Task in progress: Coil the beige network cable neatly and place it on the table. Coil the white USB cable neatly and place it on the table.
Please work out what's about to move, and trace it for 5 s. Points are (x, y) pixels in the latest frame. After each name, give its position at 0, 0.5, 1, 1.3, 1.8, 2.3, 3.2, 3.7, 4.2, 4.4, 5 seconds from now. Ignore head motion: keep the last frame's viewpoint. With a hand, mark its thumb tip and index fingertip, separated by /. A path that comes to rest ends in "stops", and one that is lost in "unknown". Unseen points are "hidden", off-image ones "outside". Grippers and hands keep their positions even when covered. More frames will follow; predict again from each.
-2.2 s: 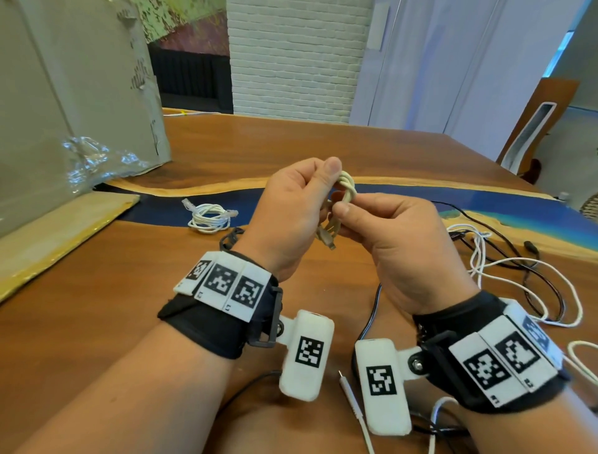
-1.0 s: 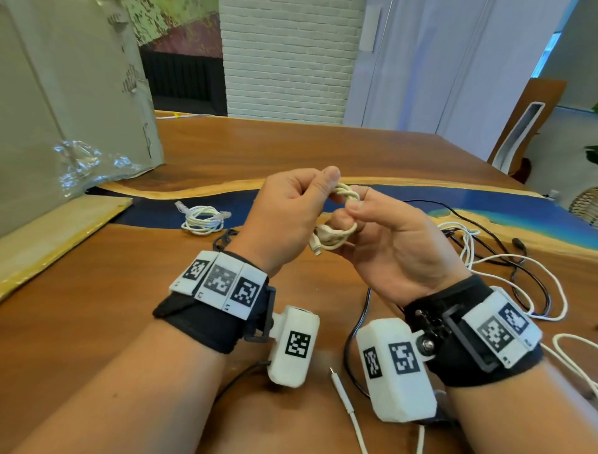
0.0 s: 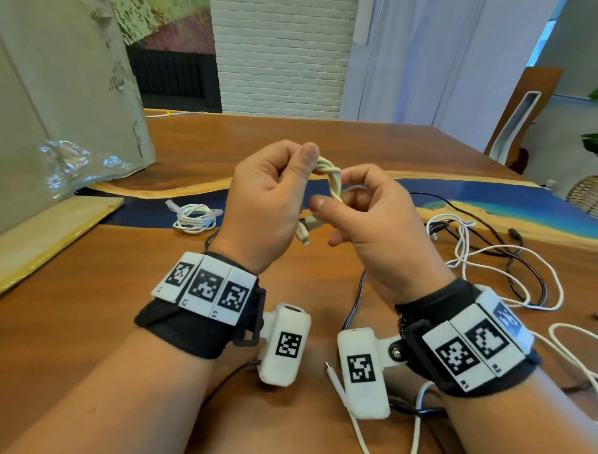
beige network cable: (322, 192) (322, 199) (319, 209) (318, 210) (318, 201) (244, 191) (171, 252) stops
white USB cable: (455, 234) (455, 234) (455, 234) (455, 234) (455, 234) (455, 234) (455, 234) (455, 234) (470, 235) (459, 164) (386, 158)
left hand: (307, 145)/(323, 168) (309, 154)/(324, 178) (311, 163)/(315, 196) (309, 164)/(319, 194) (315, 191)/(315, 183) (237, 182)/(236, 171) (192, 199)/(187, 210) (406, 266)/(400, 265) (454, 217)/(447, 234) (433, 132)/(450, 142) (356, 107)/(363, 123)
right hand: (311, 198)/(329, 184) (317, 213)/(320, 178) (317, 229)/(310, 220) (314, 213)/(309, 225) (326, 205)/(323, 208) (352, 191)/(344, 185) (360, 191)/(352, 195) (432, 292)/(419, 272) (463, 197)/(467, 198) (449, 234)/(449, 219) (426, 241)/(437, 206)

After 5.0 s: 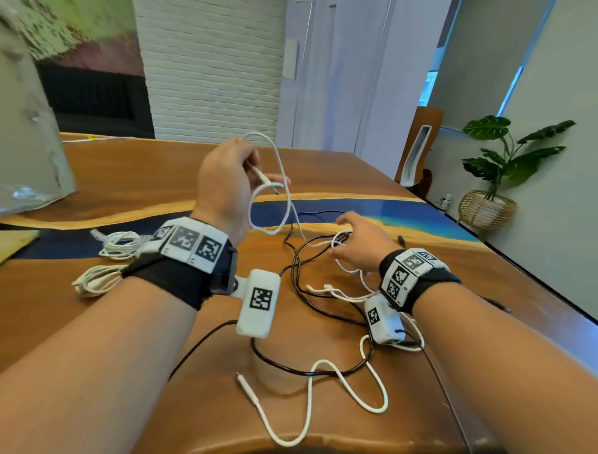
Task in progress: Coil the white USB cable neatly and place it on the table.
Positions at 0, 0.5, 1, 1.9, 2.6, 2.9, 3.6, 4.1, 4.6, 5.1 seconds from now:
white USB cable: (271, 192) (249, 193) (272, 214) (278, 150) (234, 225) (226, 232) (225, 264) (199, 268) (233, 264) (224, 259)
left hand: (251, 154)/(255, 167) (248, 130)/(254, 147) (296, 133)/(296, 152) (215, 149)/(232, 165) (217, 231)/(227, 210) (199, 231)/(213, 214) (214, 220)/(226, 240) (182, 199)/(206, 192) (230, 245)/(242, 276) (201, 215)/(222, 224)
right hand: (326, 250)/(335, 222) (332, 281)/(338, 268) (303, 245)/(300, 256) (334, 145)/(311, 170) (263, 196)/(246, 201) (314, 221)/(323, 177) (251, 230)/(244, 239) (214, 277)/(205, 299) (250, 228)/(256, 251) (281, 218)/(272, 223)

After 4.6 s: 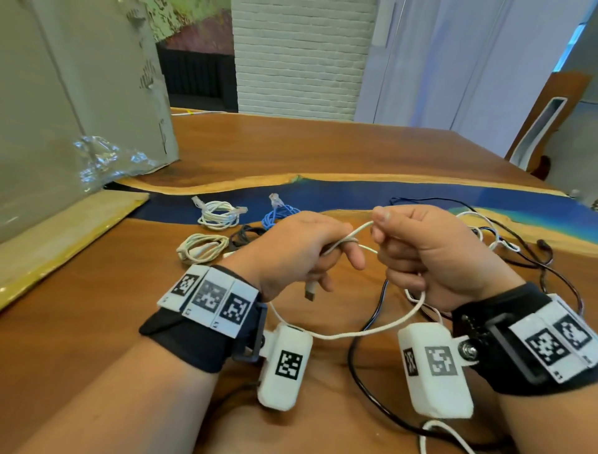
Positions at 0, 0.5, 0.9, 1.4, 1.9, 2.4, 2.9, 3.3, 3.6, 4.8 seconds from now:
white USB cable: (355, 253) (348, 246) (319, 250) (356, 257) (324, 240) (332, 236) (341, 222) (329, 216) (347, 244) (348, 234)
left hand: (345, 228)/(358, 268) (323, 187)/(354, 201) (304, 183)/(320, 181) (347, 222)/(369, 258) (298, 173)/(326, 167) (331, 206)/(349, 217) (325, 181)/(365, 189) (321, 178)/(338, 165) (353, 227)/(368, 253) (343, 191)/(350, 231)
right hand: (380, 209)/(384, 240) (415, 200)/(400, 205) (330, 274)/(328, 302) (388, 214)/(387, 237) (337, 264)/(344, 298) (361, 232)/(349, 263) (371, 214)/(352, 228) (341, 251)/(326, 269) (365, 227)/(369, 253) (351, 228)/(345, 236)

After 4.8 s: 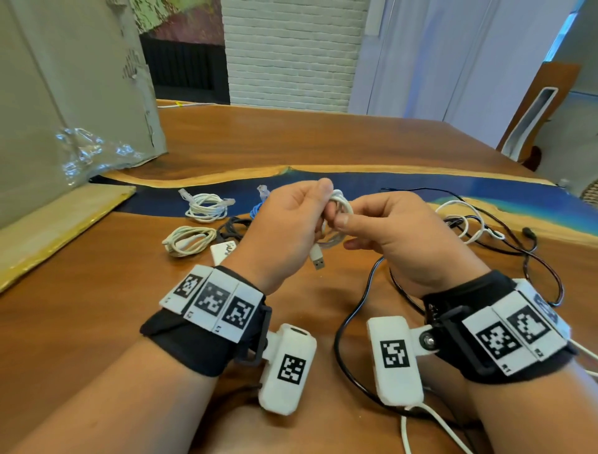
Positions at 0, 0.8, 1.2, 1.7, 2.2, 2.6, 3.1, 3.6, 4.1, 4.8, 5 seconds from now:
white USB cable: (332, 223) (328, 210) (317, 196) (319, 198) (327, 210) (319, 194) (314, 185) (311, 184) (311, 177) (331, 182) (327, 182)
left hand: (325, 180)/(333, 220) (306, 169)/(317, 208) (291, 157)/(310, 189) (294, 158)/(314, 192) (305, 167)/(322, 204) (288, 155)/(308, 191) (273, 144)/(298, 173) (275, 146)/(303, 176) (275, 155)/(306, 165) (308, 165)/(333, 176) (304, 163)/(327, 167)
right hand: (334, 217)/(329, 225) (354, 202)/(342, 186) (345, 201)/(340, 197) (332, 211)/(328, 193) (313, 225)/(321, 193) (340, 210)/(345, 185) (321, 215)/(322, 217) (322, 231)/(320, 204) (347, 200)/(341, 197) (337, 196)/(338, 189) (337, 189)/(361, 155)

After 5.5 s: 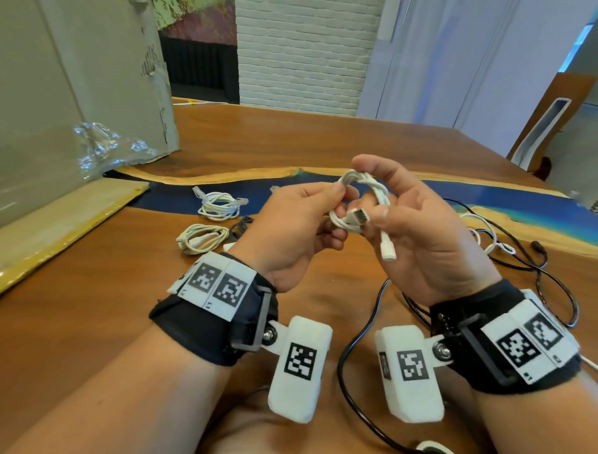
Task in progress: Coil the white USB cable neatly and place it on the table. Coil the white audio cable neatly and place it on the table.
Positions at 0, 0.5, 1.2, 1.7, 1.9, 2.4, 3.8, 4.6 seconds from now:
white USB cable: (362, 204) (361, 187) (322, 219) (319, 239) (317, 245) stops
thin white audio cable: (484, 235) (484, 235) (484, 235) (484, 235) (484, 235) (484, 235) (392, 174) (391, 235)
long black cable: (388, 295) (388, 295) (388, 295) (388, 295) (388, 295) (388, 295) (377, 316) (393, 319)
left hand: (340, 188)/(358, 201) (327, 177)/(342, 184) (300, 206)/(305, 212) (294, 222)/(285, 235) (291, 211)/(284, 214) (353, 208)/(348, 228) (398, 278)/(403, 256) (372, 246)/(376, 255)
right hand: (364, 217)/(354, 164) (352, 222)/(358, 170) (388, 215)/(385, 176) (392, 210)/(387, 176) (393, 209)/(386, 176) (475, 161)/(469, 156) (442, 109)/(419, 97) (416, 285)/(429, 295)

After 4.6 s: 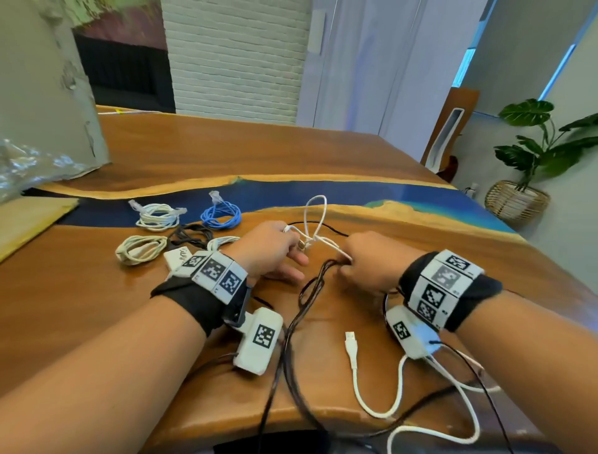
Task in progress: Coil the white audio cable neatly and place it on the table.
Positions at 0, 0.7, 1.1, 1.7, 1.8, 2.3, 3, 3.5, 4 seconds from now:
thin white audio cable: (313, 229) (355, 184) (366, 186) (353, 232) (350, 247) (347, 251) (347, 201) (355, 190) (351, 177)
thick white charging cable: (420, 388) (420, 388) (420, 388) (420, 388) (420, 388) (456, 382) (394, 296) (402, 348) (417, 227)
long black cable: (313, 295) (345, 283) (351, 298) stops
left hand: (296, 240)/(299, 247) (335, 231)/(336, 246) (324, 209)/(332, 178) (322, 187)/(327, 217) (320, 193)/(323, 222) (316, 210)/(316, 237) (345, 210)/(338, 218) (325, 181)/(327, 190) (314, 154)/(315, 178)
right hand: (334, 267)/(344, 274) (396, 191)/(392, 165) (387, 206)/(389, 167) (369, 292)/(364, 242) (387, 340)/(363, 281) (388, 312)/(357, 273) (362, 218)/(354, 206) (403, 365)/(387, 344) (438, 172)/(440, 184)

